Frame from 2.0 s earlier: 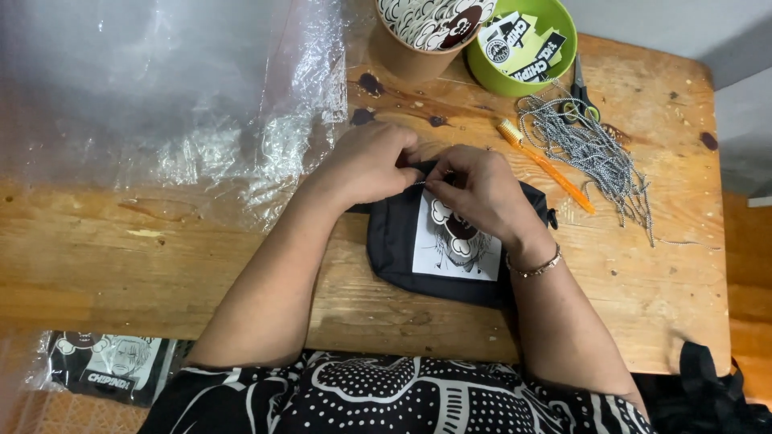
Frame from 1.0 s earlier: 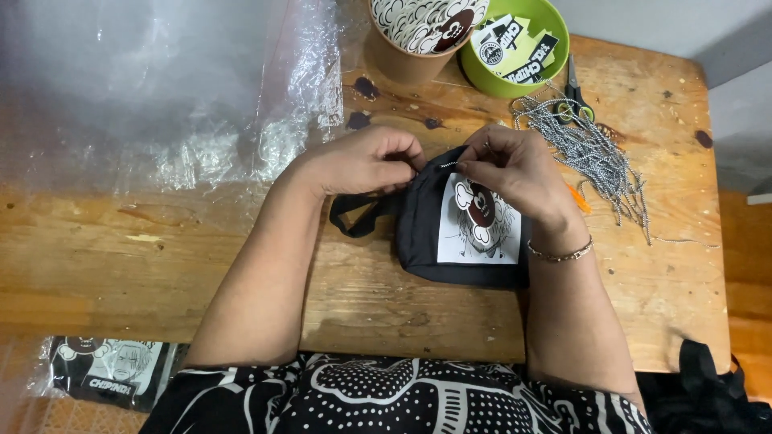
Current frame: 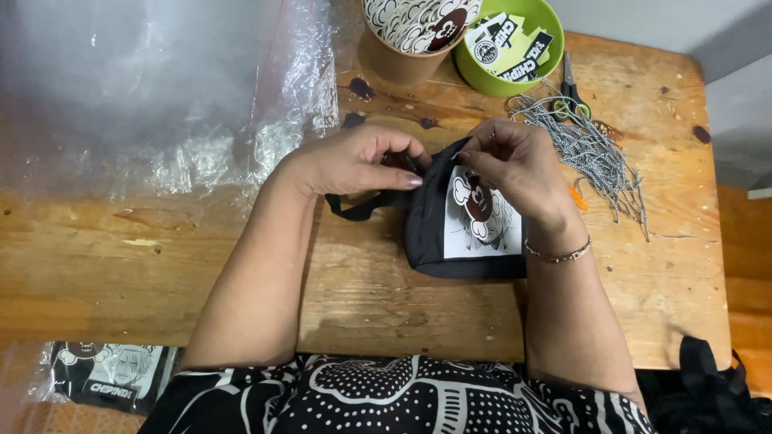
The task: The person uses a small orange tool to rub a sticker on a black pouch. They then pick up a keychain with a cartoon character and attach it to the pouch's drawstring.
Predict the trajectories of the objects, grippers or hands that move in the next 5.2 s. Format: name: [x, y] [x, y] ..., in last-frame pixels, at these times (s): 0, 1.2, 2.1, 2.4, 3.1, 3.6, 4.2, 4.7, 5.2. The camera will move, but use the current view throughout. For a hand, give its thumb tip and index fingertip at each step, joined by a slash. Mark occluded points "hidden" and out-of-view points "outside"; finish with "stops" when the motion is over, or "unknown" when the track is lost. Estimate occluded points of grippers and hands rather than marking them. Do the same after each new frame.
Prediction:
black pouch with white printed patch: [475, 212] [441, 218] [412, 238] [412, 218] [401, 237] [401, 240] [400, 244] [400, 244] [394, 247]
cartoon skull-and-crossbones keychain: [479, 199] [495, 230] [483, 219] [474, 215] [465, 227] [465, 231] [464, 236] [464, 234] [456, 240]
left hand: [428, 186]/[439, 174] [393, 180]/[402, 153] [440, 181]/[437, 171] [429, 158]/[420, 145] [459, 160]/[454, 151] [463, 165]/[462, 154] [467, 163]/[458, 164] [463, 159]/[460, 155] [451, 155]/[456, 155]
right hand: [464, 162]/[463, 161] [507, 190]/[509, 193] [497, 186]/[493, 181] [485, 181]/[484, 178] [469, 195]/[471, 191] [468, 199]/[471, 196] [463, 206]/[465, 201] [463, 203]/[467, 199] [453, 204]/[459, 199]

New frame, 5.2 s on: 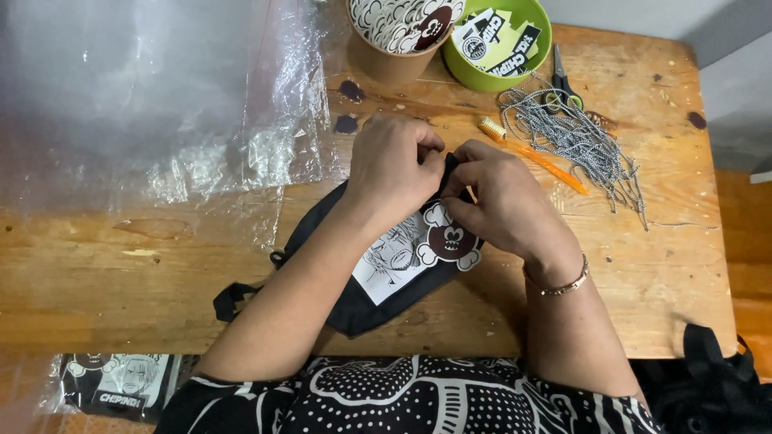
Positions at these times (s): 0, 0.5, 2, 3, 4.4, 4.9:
black pouch with white printed patch: [388, 247] [414, 229] [458, 210] [459, 205] [472, 207] [473, 207]
cartoon skull-and-crossbones keychain: [450, 237] [487, 220] [465, 202] [466, 197] [468, 210] [468, 211]
left hand: [440, 154]/[446, 153] [397, 152]/[403, 148] [387, 161]/[397, 162] [381, 155]/[385, 148] [400, 172]/[397, 167] [402, 160]/[407, 154]
right hand: [445, 202]/[451, 197] [490, 179]/[488, 175] [450, 166]/[447, 164] [462, 156]/[455, 156] [433, 173]/[433, 170] [430, 165]/[428, 165]

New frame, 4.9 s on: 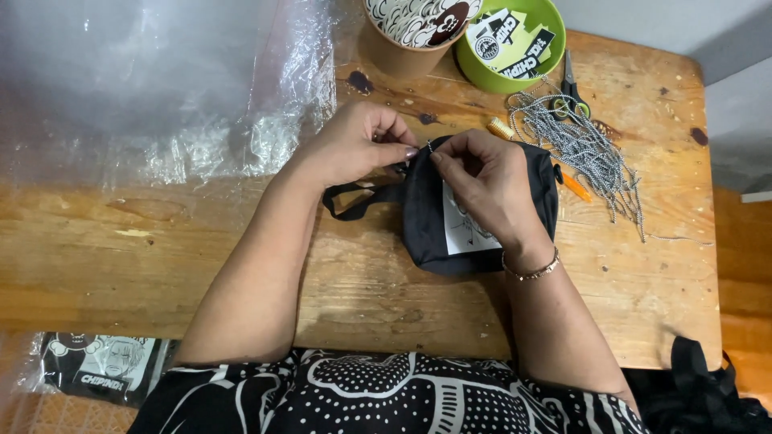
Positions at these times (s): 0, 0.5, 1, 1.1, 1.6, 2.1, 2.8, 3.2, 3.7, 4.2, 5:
black pouch with white printed patch: [478, 207] [478, 209] [477, 211] [478, 211] [484, 217] [477, 215] [481, 218] [489, 224] [488, 221] stops
cartoon skull-and-crossbones keychain: [473, 211] hidden hidden hidden hidden hidden [478, 194] [477, 200] [476, 206] stops
left hand: [410, 155]/[415, 149] [421, 155]/[428, 149] [420, 156]/[426, 147] [424, 157]/[431, 148] [428, 162]/[438, 153] [439, 155]/[444, 145] [437, 159]/[445, 146] [437, 168]/[448, 159] [432, 160]/[442, 149] [445, 159]/[449, 146] [435, 168]/[437, 165]
right hand: [438, 162]/[435, 162] [448, 154]/[444, 149] [438, 154]/[432, 155] [441, 158]/[434, 156] [455, 137]/[450, 138] [456, 136]/[453, 136] [452, 163]/[453, 168] [450, 174]/[459, 176] [451, 165]/[445, 161] [459, 162]/[452, 156] [444, 162]/[444, 161]

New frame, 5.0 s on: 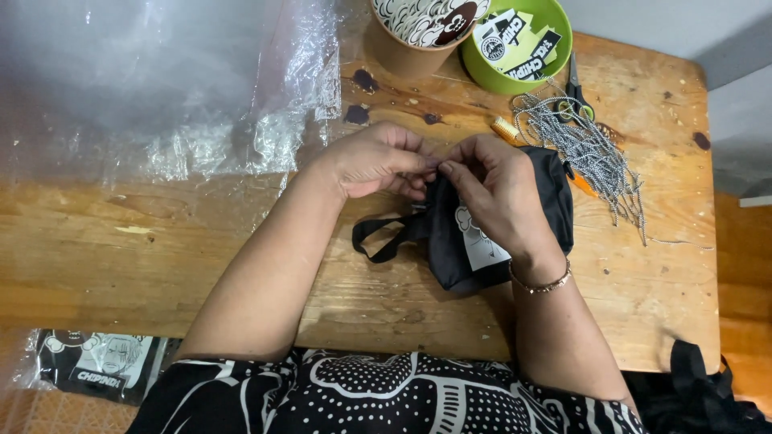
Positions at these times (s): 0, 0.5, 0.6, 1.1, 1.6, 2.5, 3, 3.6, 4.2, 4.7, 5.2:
cartoon skull-and-crossbones keychain: [475, 210] [463, 206] [461, 206] [454, 194] [457, 198] [461, 189] [451, 186] [448, 185] [453, 205] [456, 218] [449, 213]
left hand: [439, 168]/[441, 165] [419, 150]/[410, 164] [426, 148]/[418, 161] [445, 150]/[445, 144] [462, 194]/[442, 169] [442, 188]/[443, 161] [439, 159]/[435, 162] [427, 151]/[424, 143] [424, 157]/[425, 146] [424, 168]/[430, 155] [425, 162]/[427, 148]
right hand: [448, 162]/[447, 161] [442, 153]/[434, 172] [446, 147]/[433, 164] [474, 139]/[444, 131] [500, 113]/[449, 130] [470, 132]/[454, 132] [492, 139]/[481, 121] [446, 198]/[452, 154] [469, 178]/[463, 171] [461, 186]/[457, 181] [432, 169]/[421, 147]

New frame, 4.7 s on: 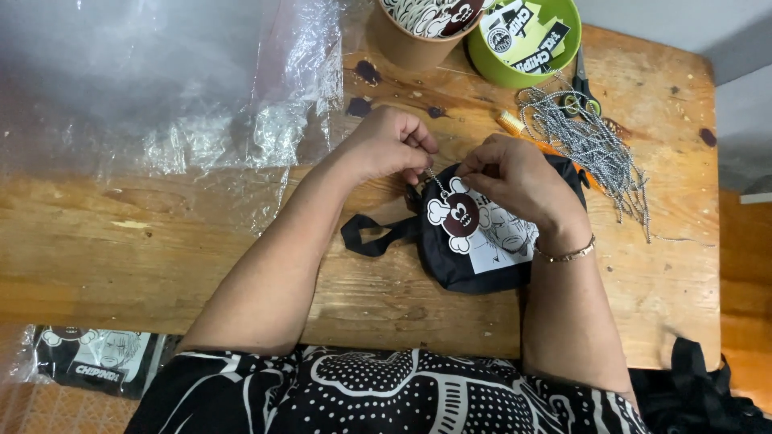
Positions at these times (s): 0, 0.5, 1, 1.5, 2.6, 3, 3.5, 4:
left hand: [427, 164]/[433, 151] [428, 157]/[430, 144] [418, 149]/[424, 135] [422, 153]/[437, 135] [430, 156]/[429, 143] [444, 147]/[435, 129] [443, 152]/[441, 144] [442, 184]/[442, 174]
right hand: [465, 182]/[460, 178] [436, 165]/[425, 142] [433, 165]/[427, 159] [438, 153]/[436, 152] [443, 158]/[434, 155] [436, 162]/[428, 167] [445, 160]/[442, 162] [444, 166]/[449, 162]

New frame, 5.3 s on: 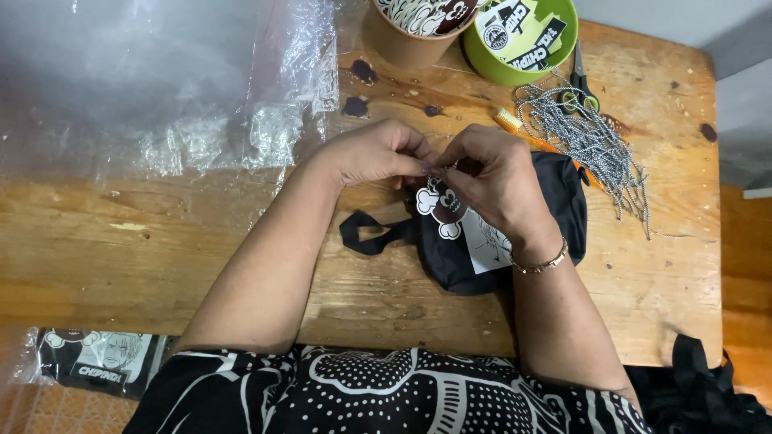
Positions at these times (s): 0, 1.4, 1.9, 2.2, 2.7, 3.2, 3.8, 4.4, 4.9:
left hand: [433, 173]/[432, 171] [429, 165]/[434, 155] [432, 163]/[435, 149] [427, 160]/[435, 147] [427, 157]/[433, 146] [423, 146]/[435, 131] [423, 172]/[434, 145] [431, 185]/[424, 176] [431, 184]/[419, 176]
right hand: [446, 172]/[439, 165] [440, 179]/[435, 168] [449, 167]/[443, 164] [443, 157]/[440, 152] [437, 154]/[434, 151] stops

